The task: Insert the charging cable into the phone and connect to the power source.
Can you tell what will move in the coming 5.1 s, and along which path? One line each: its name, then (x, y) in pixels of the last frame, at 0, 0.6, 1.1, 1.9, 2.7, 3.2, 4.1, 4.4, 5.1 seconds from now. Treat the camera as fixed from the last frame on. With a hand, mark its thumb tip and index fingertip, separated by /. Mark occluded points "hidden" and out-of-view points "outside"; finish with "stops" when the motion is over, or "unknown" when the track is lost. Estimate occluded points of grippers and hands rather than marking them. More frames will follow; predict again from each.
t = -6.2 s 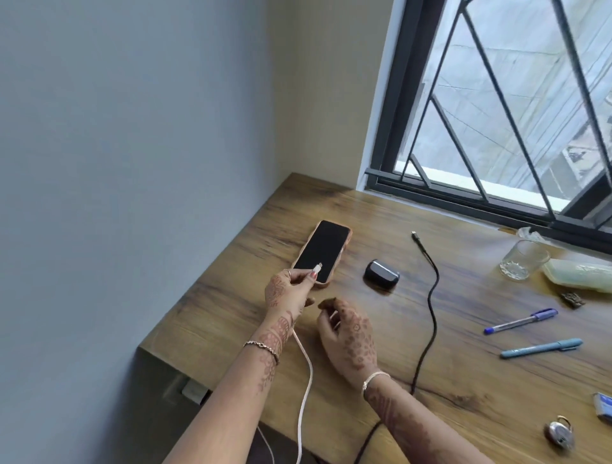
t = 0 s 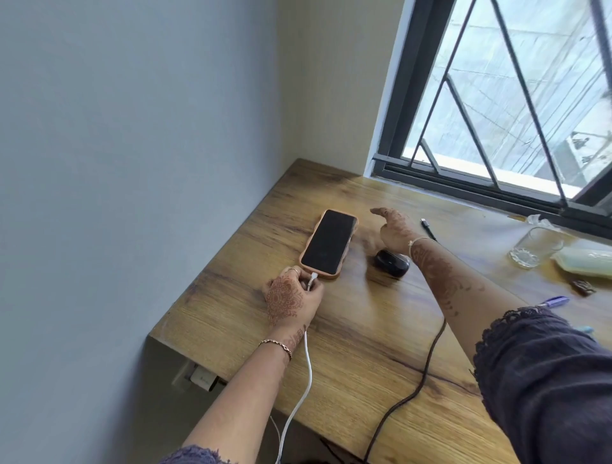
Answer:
white charging cable: (310, 383) (307, 339) stops
black charging cable: (428, 362) (428, 362) (430, 371) (429, 366) (382, 363) (360, 370) (357, 368) (360, 370) (358, 374)
left hand: (322, 281)/(316, 285) (362, 264)/(358, 257) (432, 265)/(430, 257) (437, 258)/(440, 254) (393, 272)/(398, 268) (386, 289)/(383, 280) (393, 283)/(387, 286) stops
right hand: (386, 233)/(374, 208) (438, 266)/(442, 253) (450, 289)/(457, 278) (445, 300)/(451, 287) (431, 277)/(426, 267) (389, 268)/(401, 252) (394, 278)/(400, 254) (394, 280)/(399, 255) (394, 284)/(396, 258)

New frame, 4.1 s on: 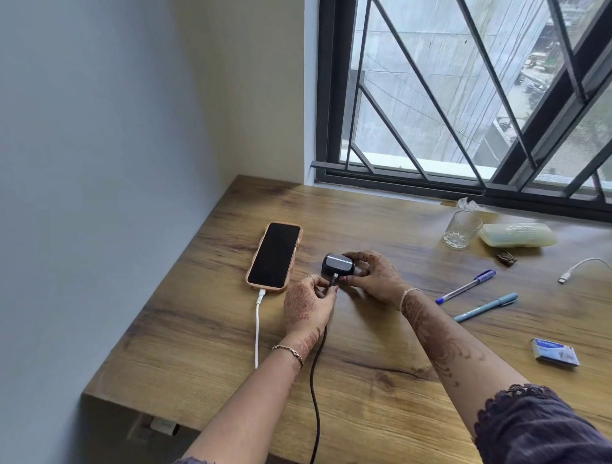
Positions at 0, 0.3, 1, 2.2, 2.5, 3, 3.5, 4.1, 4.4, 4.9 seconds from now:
black charging cable: (312, 378) (314, 380) (313, 384) (314, 384) (316, 388) (321, 424) stops
left hand: (338, 286)/(333, 289) (335, 283)/(331, 291) (337, 285)/(334, 293) (337, 287)/(328, 291) (340, 289)/(325, 288) (338, 322)/(321, 303) (313, 415)/(303, 380) outside outside outside/(132, 461)
right hand: (340, 281)/(344, 256) (340, 282)/(343, 257) (340, 286)/(340, 261) (341, 290)/(344, 252) (342, 298)/(358, 255) (343, 332)/(363, 289) (337, 417)/(339, 380) outside outside (162, 448)/(172, 417)

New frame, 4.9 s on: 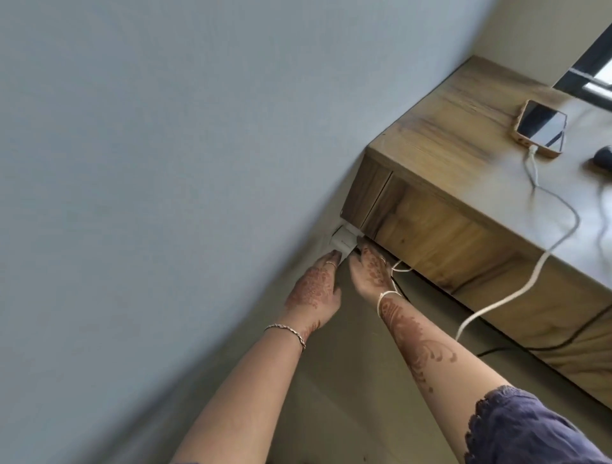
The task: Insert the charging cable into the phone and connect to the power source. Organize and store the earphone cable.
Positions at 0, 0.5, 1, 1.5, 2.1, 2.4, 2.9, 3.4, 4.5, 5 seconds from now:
smartphone in orange case: (540, 127) (540, 127) (540, 127) (540, 127) (540, 127) (540, 127) (540, 127) (540, 127) (528, 133) (536, 125)
left hand: (337, 282)/(339, 246) (336, 273)/(338, 243) (335, 268)/(335, 239) (341, 253)/(341, 227) (440, 181)/(442, 155) (513, 161)/(512, 136) (539, 136)/(536, 119) (532, 123)/(524, 112) (516, 114)/(512, 110) (529, 109)/(533, 100)
right hand: (353, 254)/(357, 239) (348, 241)/(347, 241) (346, 236)/(342, 243) (358, 266)/(369, 240) (459, 199)/(475, 156) (524, 182)/(546, 141) (568, 158)/(586, 129) (562, 145)/(585, 125) (530, 135)/(579, 113) (535, 134)/(594, 109)

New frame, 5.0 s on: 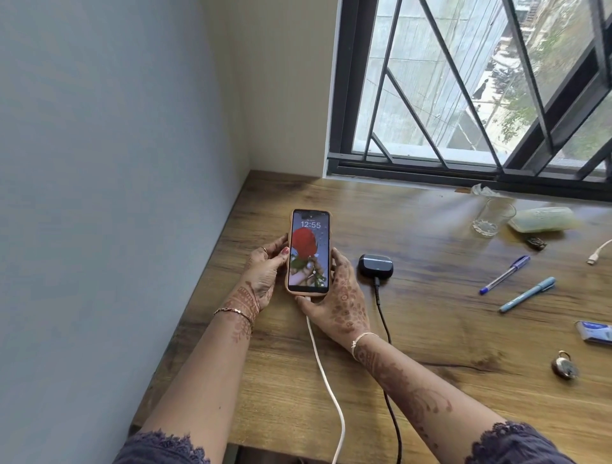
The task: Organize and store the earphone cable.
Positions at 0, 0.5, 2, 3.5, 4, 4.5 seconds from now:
right hand: (295, 296)/(331, 247) (300, 285)/(339, 246) (333, 266)/(331, 247) stops

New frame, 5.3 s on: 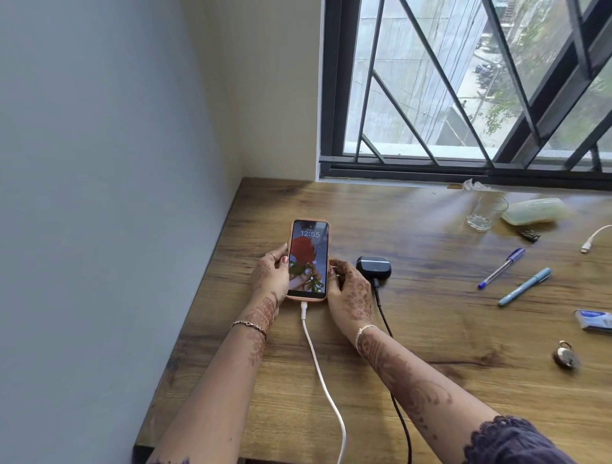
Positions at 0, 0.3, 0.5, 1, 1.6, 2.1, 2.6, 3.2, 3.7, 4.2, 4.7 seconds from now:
left hand: (285, 258)/(286, 244) (284, 261)/(284, 249) (284, 263)/(285, 251) (284, 262)/(288, 249) (286, 261)/(289, 251) (283, 261)/(284, 254) (283, 269)/(284, 257) (281, 271)/(283, 257) (281, 270)/(287, 256) (291, 265)/(292, 249) (349, 270)/(348, 249)
right hand: (331, 271)/(328, 262) (330, 271)/(326, 261) (329, 271)/(326, 260) (330, 271)/(328, 258) (327, 271)/(323, 262) (329, 276)/(326, 261) (332, 278)/(327, 263) (332, 281)/(325, 266) (332, 283)/(324, 266) (343, 282)/(337, 266) (387, 272)/(380, 261)

